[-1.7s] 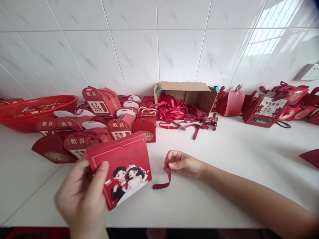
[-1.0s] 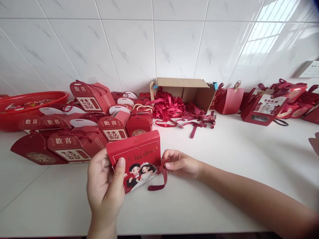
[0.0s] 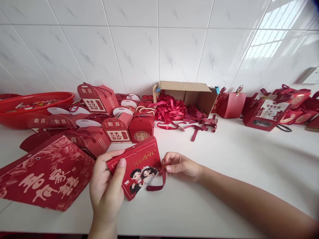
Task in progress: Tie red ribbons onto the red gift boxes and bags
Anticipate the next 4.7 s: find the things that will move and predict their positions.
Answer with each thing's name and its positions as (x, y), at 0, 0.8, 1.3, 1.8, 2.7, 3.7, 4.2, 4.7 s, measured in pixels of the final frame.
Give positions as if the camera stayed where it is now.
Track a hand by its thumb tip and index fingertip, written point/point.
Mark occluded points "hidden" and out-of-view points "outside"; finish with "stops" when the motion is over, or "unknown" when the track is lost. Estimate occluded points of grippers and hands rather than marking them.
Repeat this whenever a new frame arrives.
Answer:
red gift bag with cartoon wedding couple: (139, 167) (139, 166) (139, 167) (155, 173) (161, 173) (160, 184) (167, 186) (173, 178)
dark red ribbon strap: (161, 184) (162, 184) (164, 180) (163, 166) (162, 165) (124, 194) (149, 223) (155, 220)
left hand: (124, 156)/(120, 152) (126, 156)/(124, 153) (126, 157)/(125, 153) (145, 164)/(145, 159) (162, 176)/(156, 162) (110, 191)/(109, 190) (147, 195)/(157, 174) (165, 194)/(176, 190)
right hand: (168, 169)/(168, 164) (167, 169)/(167, 164) (167, 167)/(168, 164) (162, 165)/(163, 165) (165, 163)/(173, 158) (173, 193)/(179, 192) (179, 212)/(182, 216) (180, 212)/(182, 217)

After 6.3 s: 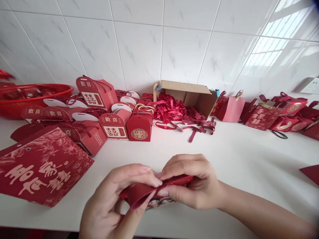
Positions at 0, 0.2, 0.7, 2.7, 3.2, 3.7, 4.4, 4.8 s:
red gift bag with cartoon wedding couple: hidden hidden (153, 189) (285, 128) stops
dark red ribbon strap: (141, 197) (142, 191) (145, 185) hidden hidden hidden hidden hidden
red floral gift bag with calligraphy: (42, 167) (42, 167) (42, 167) hidden hidden (123, 166) stops
dark red ribbon strap: (192, 135) (192, 135) (192, 135) (189, 136) (182, 122) (155, 123) (157, 188) (161, 182)
left hand: (146, 189)/(146, 175) (144, 185)/(144, 169) (146, 181)/(149, 161) unknown
right hand: (161, 198)/(160, 186) (159, 192)/(156, 179) (158, 188)/(155, 182) (187, 127)/(184, 126) (183, 119)/(184, 116) (157, 158)/(160, 147) (146, 224)/(140, 209) (142, 233)/(141, 207)

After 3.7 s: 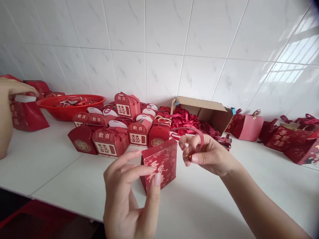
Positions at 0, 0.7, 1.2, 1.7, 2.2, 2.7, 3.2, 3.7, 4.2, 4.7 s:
red floral gift bag with calligraphy: (160, 166) (160, 166) (160, 166) (175, 176) (181, 181) (192, 183) (194, 174) stops
dark red ribbon strap: (198, 135) (205, 178) (204, 175) (227, 196) (197, 211) (224, 201) (172, 175) (183, 205) (183, 200) (182, 205)
left hand: (153, 174)/(153, 170) (169, 195)/(174, 203) (160, 182)/(158, 169) (170, 162)/(168, 153) (181, 166)/(180, 167) (186, 176)/(183, 165) (172, 189)/(182, 190) (175, 191)/(189, 194) (179, 189)/(191, 191) (182, 196)/(186, 189)
right hand: (192, 161)/(194, 153) (187, 208)/(181, 198) (187, 213)/(182, 196) (197, 170)/(199, 173) (189, 171)/(188, 171) (196, 170)/(204, 167) (195, 194)/(198, 199) (196, 200)/(200, 206) (198, 198)/(200, 203) (199, 196)/(201, 200)

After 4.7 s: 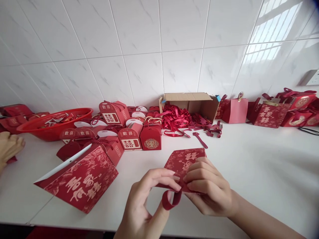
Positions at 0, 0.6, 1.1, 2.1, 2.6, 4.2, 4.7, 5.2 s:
red floral gift bag with calligraphy: (183, 168) (185, 169) (188, 169) (183, 177) (185, 175) (254, 138) stops
dark red ribbon strap: (170, 200) (172, 194) (176, 194) (180, 212) (181, 209) hidden hidden hidden
red floral gift bag with calligraphy: (81, 178) (81, 178) (81, 178) (81, 178) (81, 178) (81, 178) (81, 178) (124, 184)
left hand: (170, 192)/(173, 185) (173, 193)/(174, 172) (175, 188)/(179, 180) (177, 200)/(183, 212) (179, 203)/(185, 208) (161, 161)/(149, 146) unknown
right hand: (187, 188)/(188, 192) (187, 187)/(191, 192) (187, 185)/(195, 189) (189, 193)/(194, 197) (189, 194)/(194, 193) (254, 165)/(265, 155) unknown

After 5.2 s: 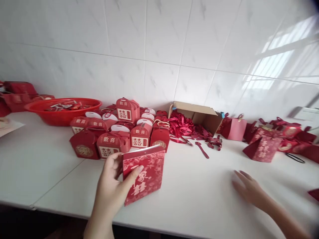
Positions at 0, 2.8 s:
red floral gift bag with calligraphy: (145, 174) (184, 166)
dark red ribbon strap: (202, 150) (252, 133)
left hand: (142, 164)/(129, 157) (185, 166)/(168, 150)
right hand: (235, 179)/(233, 172) (245, 130)/(239, 130)

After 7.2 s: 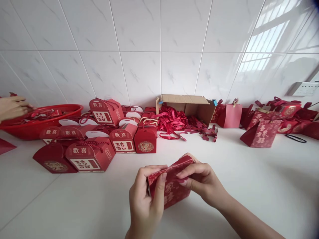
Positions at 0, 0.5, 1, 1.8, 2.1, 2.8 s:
red floral gift bag with calligraphy: (171, 183) (172, 186) (177, 192) (183, 183) (177, 181) (157, 177)
dark red ribbon strap: (181, 181) (181, 179) (183, 181) (193, 204) (183, 195) (188, 173)
left hand: (162, 175)/(162, 173) (165, 174)/(164, 176) (177, 188)/(173, 186) (186, 206)/(188, 210) (172, 193)/(173, 199) (154, 177)/(150, 181)
right hand: (181, 184)/(180, 179) (181, 179)/(178, 176) (186, 182)/(193, 176) (192, 210)/(186, 175) (187, 199)/(181, 169) (192, 173)/(193, 173)

